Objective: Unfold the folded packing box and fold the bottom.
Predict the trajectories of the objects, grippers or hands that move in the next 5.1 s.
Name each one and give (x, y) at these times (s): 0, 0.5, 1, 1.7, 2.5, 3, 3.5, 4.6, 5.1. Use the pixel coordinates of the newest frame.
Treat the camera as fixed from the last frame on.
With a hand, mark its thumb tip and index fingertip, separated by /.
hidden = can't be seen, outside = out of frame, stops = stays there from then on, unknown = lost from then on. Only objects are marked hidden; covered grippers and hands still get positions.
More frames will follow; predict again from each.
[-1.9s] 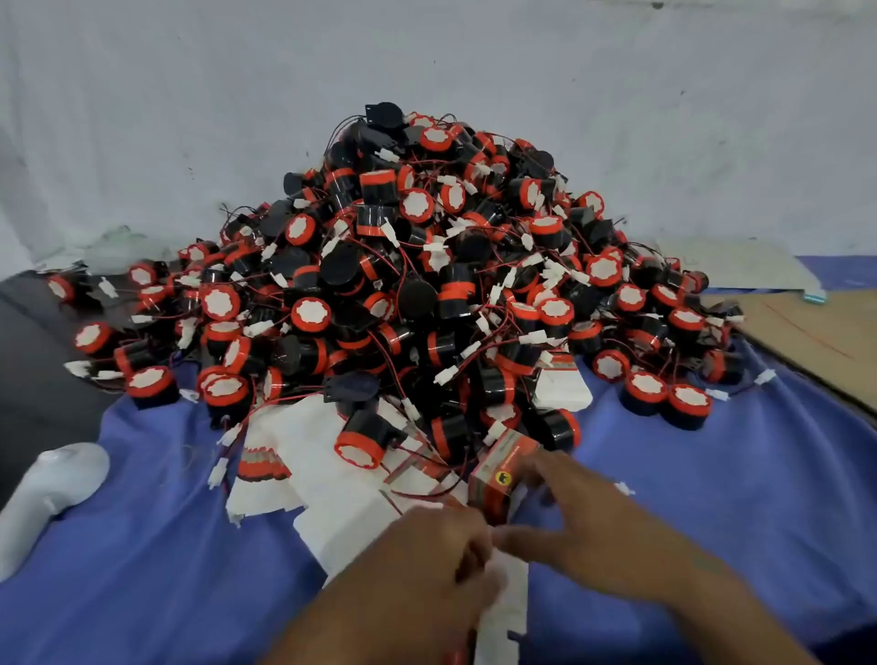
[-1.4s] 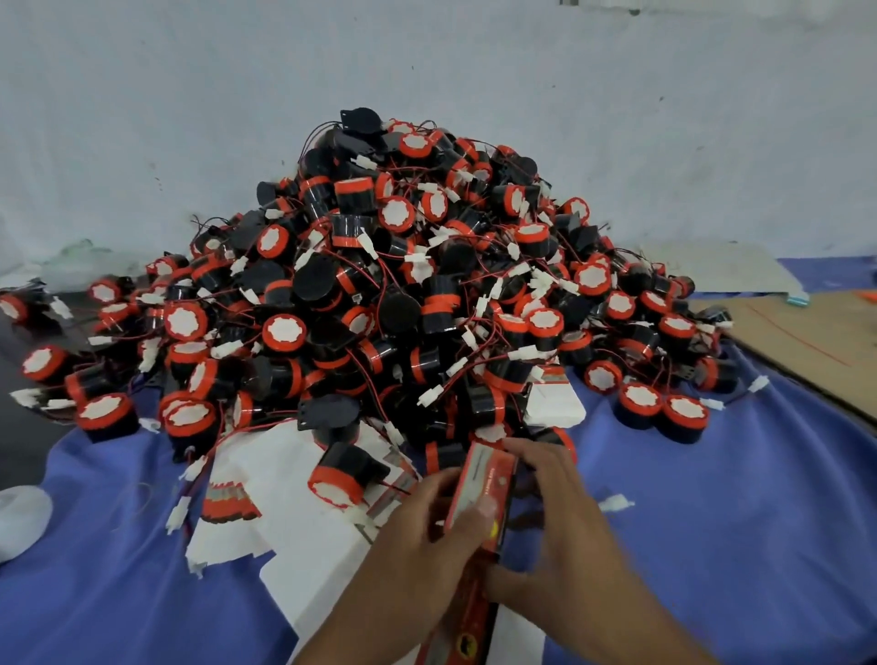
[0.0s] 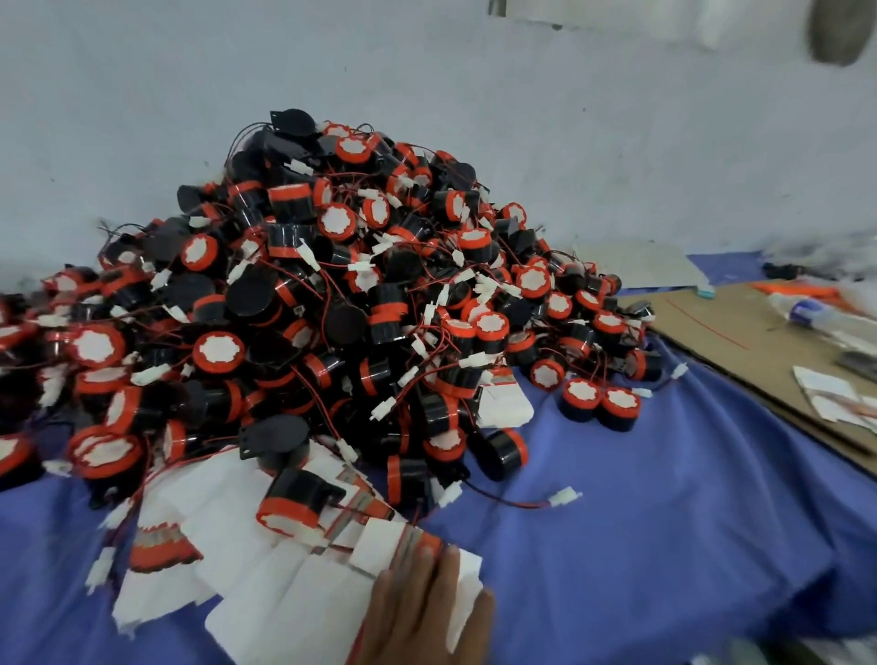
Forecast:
red and white folding packing box: (414, 583) (414, 583) (414, 583) (435, 463) (453, 460) (463, 458) (434, 443) (462, 505) (446, 492)

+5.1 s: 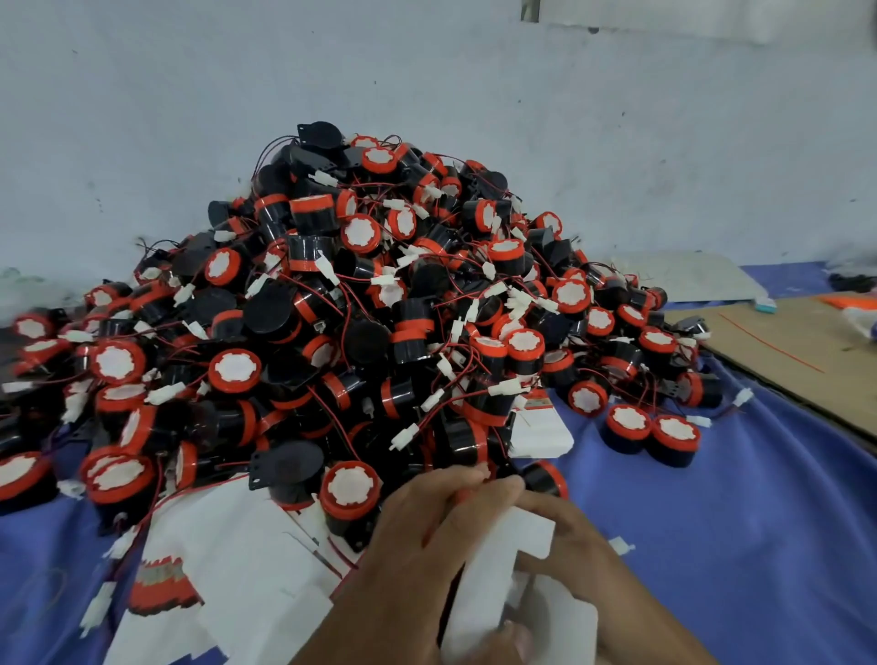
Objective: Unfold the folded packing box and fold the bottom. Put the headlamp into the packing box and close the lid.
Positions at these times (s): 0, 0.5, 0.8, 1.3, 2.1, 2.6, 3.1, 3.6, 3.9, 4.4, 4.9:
red and white folding packing box: (474, 545) (455, 527) (483, 541) (454, 544) (447, 559) (469, 570) (468, 570) (480, 563) (479, 579) (454, 568) (457, 500)

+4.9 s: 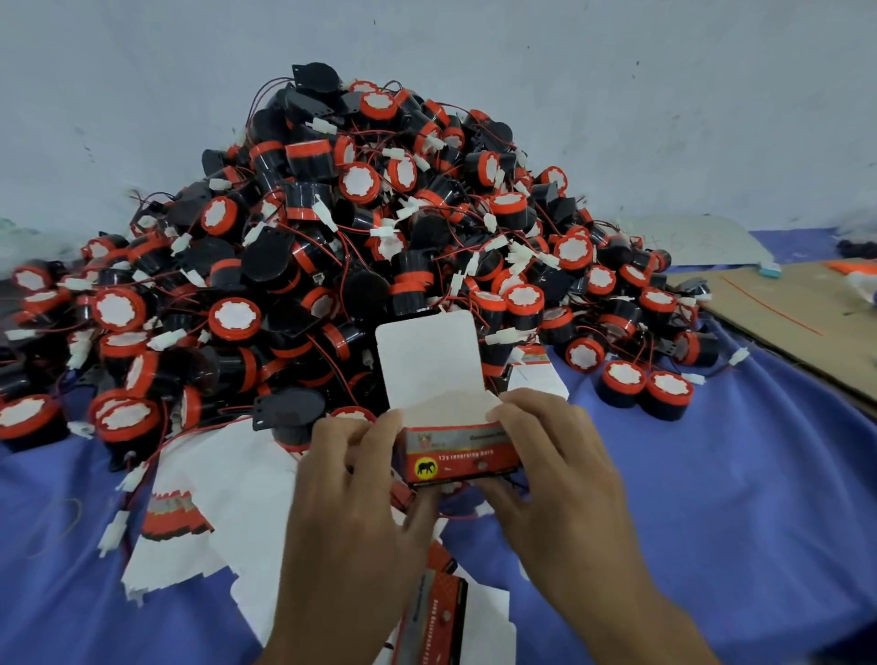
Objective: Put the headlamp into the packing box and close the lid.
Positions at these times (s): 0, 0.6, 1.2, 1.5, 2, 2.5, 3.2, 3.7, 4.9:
red and white folding packing box: (452, 439) (443, 454) (493, 498) (504, 511) (498, 517) (494, 514) (484, 513) (479, 515) (473, 509)
black and red headlamp with wire: (535, 437) (534, 445) (647, 376) (603, 392) (510, 482) (511, 506) hidden hidden hidden
left hand: (438, 483)/(400, 423) (446, 504)/(412, 438) (499, 557)/(463, 466) (505, 554)/(479, 474) (451, 498)/(462, 478) (474, 501)/(501, 475) (468, 501)/(464, 498) (451, 501)/(464, 506) (463, 510)/(437, 467)
right hand: (479, 486)/(496, 414) (523, 474)/(510, 411) (627, 398)/(660, 358) (609, 403)/(624, 388) (491, 509)/(509, 495) (503, 509)/(496, 520) (476, 493)/(478, 507) (456, 505)/(461, 525) (473, 513)/(453, 526)

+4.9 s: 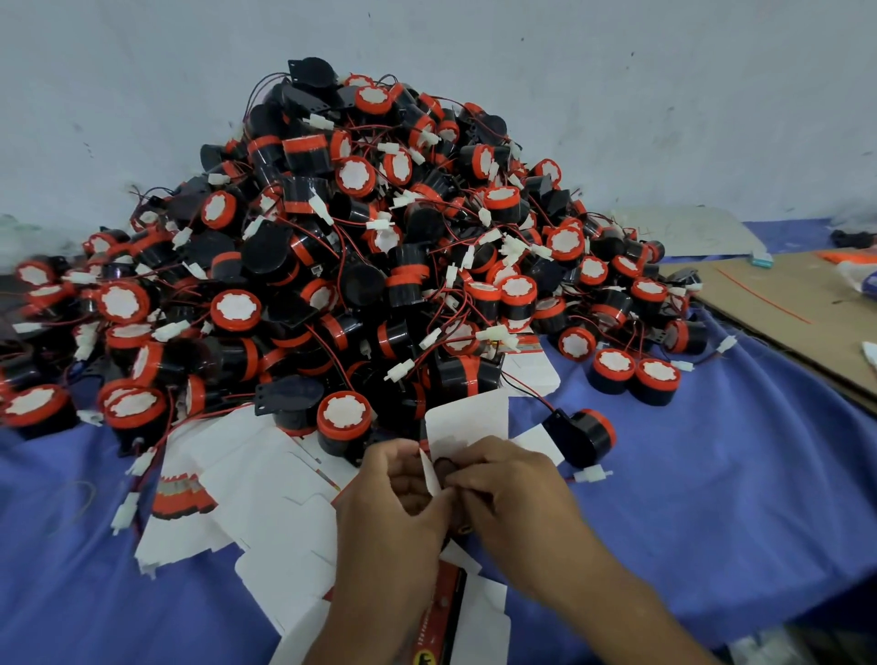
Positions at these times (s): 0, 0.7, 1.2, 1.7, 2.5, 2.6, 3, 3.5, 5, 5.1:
red and white folding packing box: (466, 487) (487, 485) (483, 484) (486, 487) (486, 493) (486, 492) (488, 493) (485, 493) hidden hidden
left hand: (456, 488)/(431, 447) (479, 484)/(477, 461) (460, 477)/(464, 451) (493, 510)/(483, 463) (464, 519)/(466, 477) (459, 527)/(464, 486) (455, 547)/(470, 492) (446, 550)/(463, 489) unknown
right hand: (466, 490)/(447, 503) (577, 430)/(555, 429) (495, 471)/(496, 407) (504, 512)/(481, 459) (497, 500)/(467, 457) (498, 498)/(468, 455) (496, 517)/(465, 458) (502, 488)/(472, 460) unknown

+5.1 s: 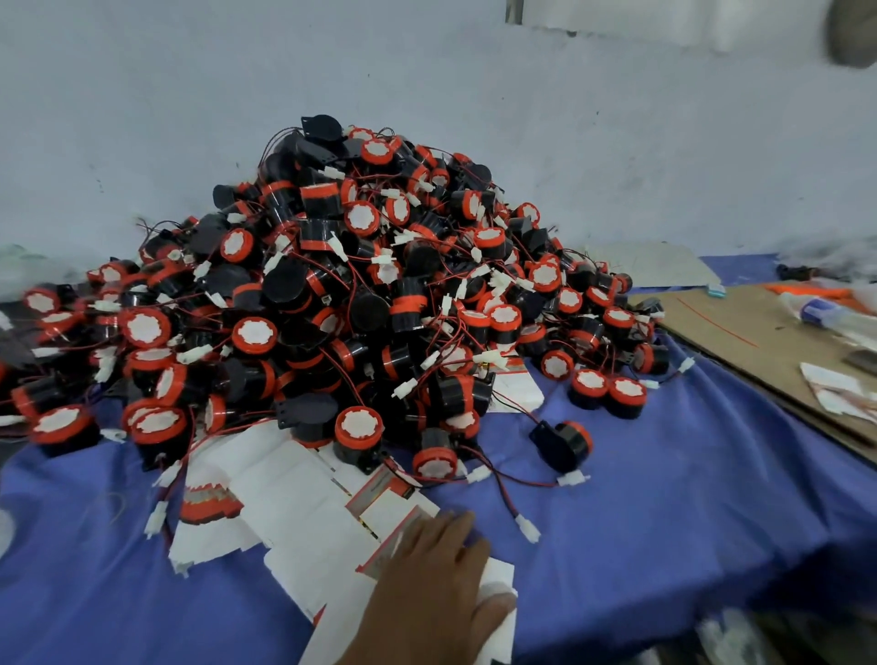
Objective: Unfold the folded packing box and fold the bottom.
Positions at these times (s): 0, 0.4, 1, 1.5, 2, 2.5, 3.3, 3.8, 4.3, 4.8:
red and white folding packing box: (422, 601) (429, 556) (439, 497) (446, 453) (437, 431) (452, 442) (441, 472) (442, 462) (463, 450) (459, 452)

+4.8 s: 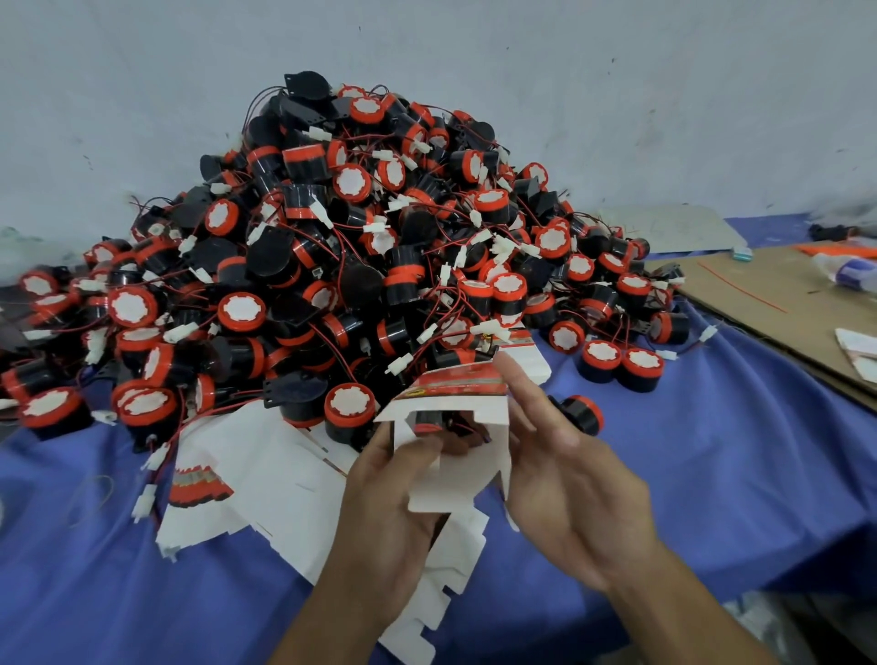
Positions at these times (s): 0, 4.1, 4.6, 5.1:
red and white folding packing box: (449, 432) (463, 458) (475, 464) (504, 446)
left hand: (453, 442)/(459, 406) (511, 476)/(446, 399) (510, 476)/(448, 394) (529, 513)/(482, 385)

